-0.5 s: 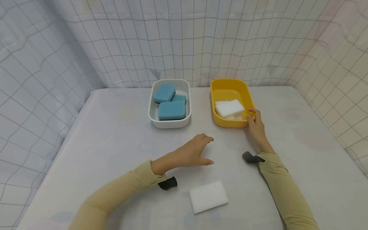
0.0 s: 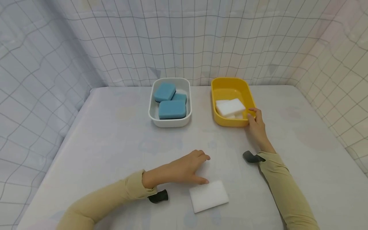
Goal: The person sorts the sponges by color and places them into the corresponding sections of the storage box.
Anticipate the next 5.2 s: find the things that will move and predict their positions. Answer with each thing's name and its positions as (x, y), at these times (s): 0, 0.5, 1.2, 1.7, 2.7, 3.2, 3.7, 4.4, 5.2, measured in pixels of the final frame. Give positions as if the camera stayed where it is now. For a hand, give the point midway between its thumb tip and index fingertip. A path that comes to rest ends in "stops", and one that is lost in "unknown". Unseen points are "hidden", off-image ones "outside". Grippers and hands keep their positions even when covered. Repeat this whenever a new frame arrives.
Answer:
white rectangular sponge: (209, 196) (209, 196) (209, 196) (210, 197) (211, 192) (213, 156) (213, 131) (218, 122) (229, 114)
left hand: (203, 170) (199, 189) (197, 200) (195, 200) (197, 192) (200, 159) (200, 134) (207, 123) (218, 116)

